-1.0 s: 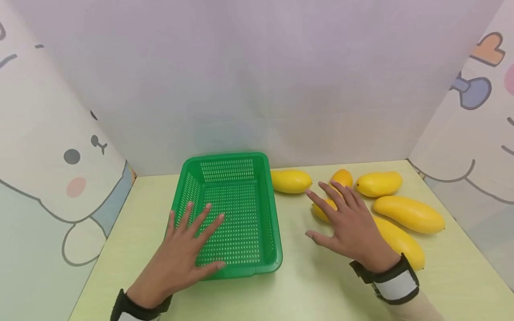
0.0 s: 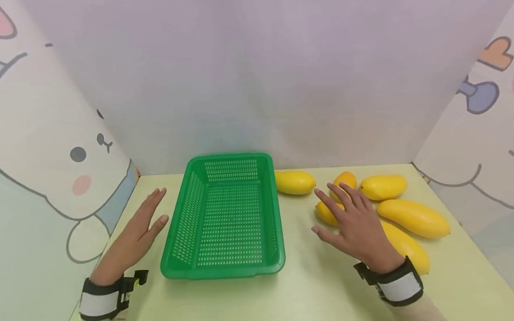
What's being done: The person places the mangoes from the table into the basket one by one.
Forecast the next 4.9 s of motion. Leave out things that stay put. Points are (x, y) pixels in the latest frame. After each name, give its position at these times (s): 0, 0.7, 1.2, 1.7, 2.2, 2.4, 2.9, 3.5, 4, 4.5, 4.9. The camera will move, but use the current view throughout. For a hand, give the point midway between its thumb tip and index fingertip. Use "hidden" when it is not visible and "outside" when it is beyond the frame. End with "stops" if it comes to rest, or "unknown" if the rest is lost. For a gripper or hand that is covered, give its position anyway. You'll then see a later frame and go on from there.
left hand: (170, 205) (186, 209) (191, 215) (189, 215) (183, 213) stops

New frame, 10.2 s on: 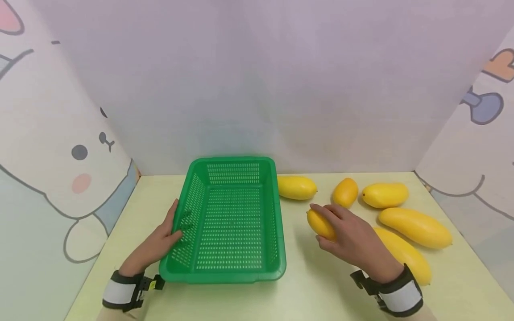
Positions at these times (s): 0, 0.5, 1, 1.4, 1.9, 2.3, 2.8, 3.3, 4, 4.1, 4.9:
small orange-yellow mango: (324, 226) (320, 222) (312, 215) (305, 211) (296, 208) (287, 206) (275, 200) (261, 195) (241, 190) (238, 188) (225, 185)
right hand: (316, 222) (313, 218) (305, 211) (299, 208) (289, 205) (282, 203) (270, 197) (256, 193) (236, 187) (234, 186) (221, 184)

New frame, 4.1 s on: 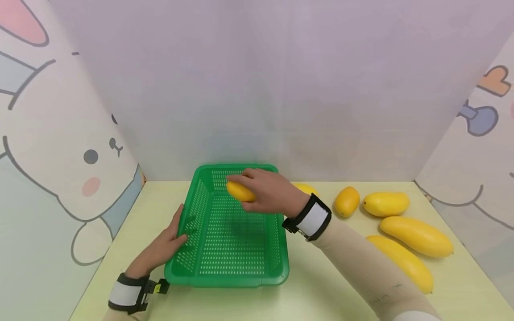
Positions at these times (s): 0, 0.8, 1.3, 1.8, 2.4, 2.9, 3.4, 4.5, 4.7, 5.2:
small orange-yellow mango: (243, 193) (231, 190) (226, 187) (223, 187) (222, 189) (223, 190) (224, 194) (224, 198) stops
right hand: (239, 190) (227, 189) (223, 186) (219, 186) (218, 189) (219, 191) (221, 194) (219, 198) stops

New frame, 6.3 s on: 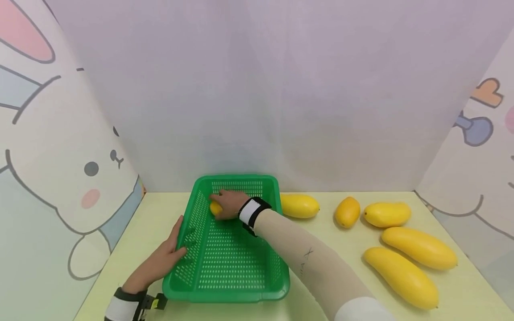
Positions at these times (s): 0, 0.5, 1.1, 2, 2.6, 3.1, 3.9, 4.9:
right hand: (215, 207) (211, 201) (217, 199) (241, 193) (261, 197) (275, 199) (293, 208) (297, 206)

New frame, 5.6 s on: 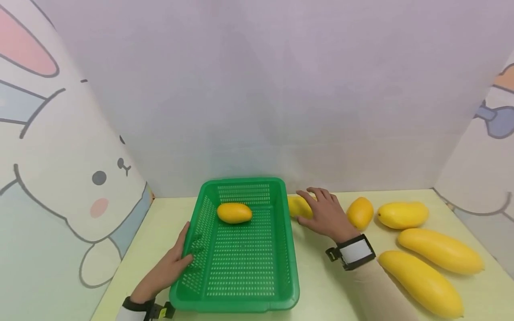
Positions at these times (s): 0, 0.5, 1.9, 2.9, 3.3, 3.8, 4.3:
medium bright yellow mango: (307, 208) (305, 207) (305, 207) (309, 197) (307, 196) (303, 195) (296, 197)
right hand: (300, 204) (297, 206) (302, 206) (309, 197) (308, 196) (304, 195) (299, 197)

